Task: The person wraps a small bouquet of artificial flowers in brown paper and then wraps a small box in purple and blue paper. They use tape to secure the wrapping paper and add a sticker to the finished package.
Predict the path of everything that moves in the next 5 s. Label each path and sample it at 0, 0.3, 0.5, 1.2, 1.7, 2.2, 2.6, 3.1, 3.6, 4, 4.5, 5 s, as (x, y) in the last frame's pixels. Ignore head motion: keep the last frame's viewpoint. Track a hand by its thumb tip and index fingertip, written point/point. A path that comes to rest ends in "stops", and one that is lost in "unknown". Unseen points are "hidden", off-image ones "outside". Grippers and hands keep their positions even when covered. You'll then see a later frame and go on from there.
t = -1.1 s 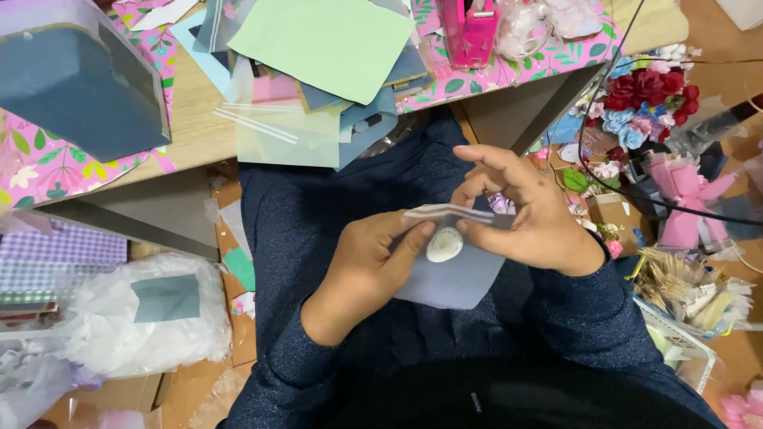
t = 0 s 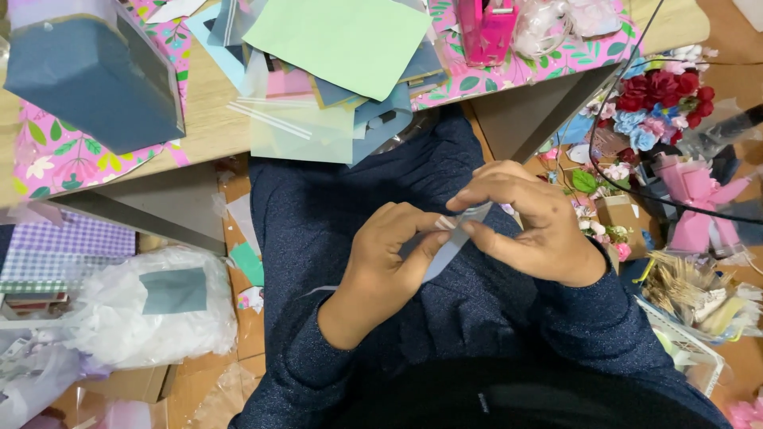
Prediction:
translucent purple wrapping sheet with white stripes and round sticker: (446, 248) (442, 251) (432, 251) (434, 270) (428, 259) (395, 237) (415, 222) (364, 213) (348, 220) (331, 242) (309, 254) (299, 264)
left hand: (450, 232)/(450, 229) (452, 234)/(452, 236) (446, 231)/(449, 235) (444, 244)/(443, 248) (442, 241)/(443, 233) (436, 222)/(442, 211) (438, 224)/(443, 205) (437, 219)/(449, 220) (431, 223)/(453, 226) (428, 240)/(451, 233) (423, 233)/(442, 229) (404, 234)/(412, 225)
right hand: (461, 224)/(455, 200) (458, 233)/(452, 206) (459, 234)/(450, 202) (452, 239)/(460, 208) (467, 220)/(464, 182) (470, 212)/(478, 179) (449, 227)/(448, 210) (448, 226)/(449, 216) (449, 229)/(448, 224) (444, 237)/(447, 230) (447, 216)/(445, 222) (413, 235)/(420, 225)

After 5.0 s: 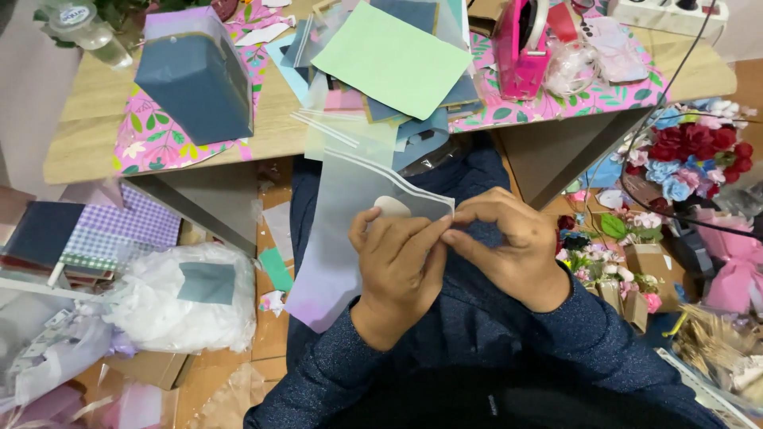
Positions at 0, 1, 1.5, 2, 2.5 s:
translucent purple wrapping sheet with white stripes and round sticker: (346, 241) (322, 236) (328, 213) (381, 181) (431, 209)
left hand: (438, 227)/(446, 216) (422, 232)/(437, 233) (423, 229)/(435, 233) (407, 214)/(409, 217) (389, 203)/(392, 204)
right hand: (445, 228)/(452, 219) (453, 226)/(448, 232) (503, 189)/(501, 191) (622, 83)/(621, 81) (569, 93)/(562, 77)

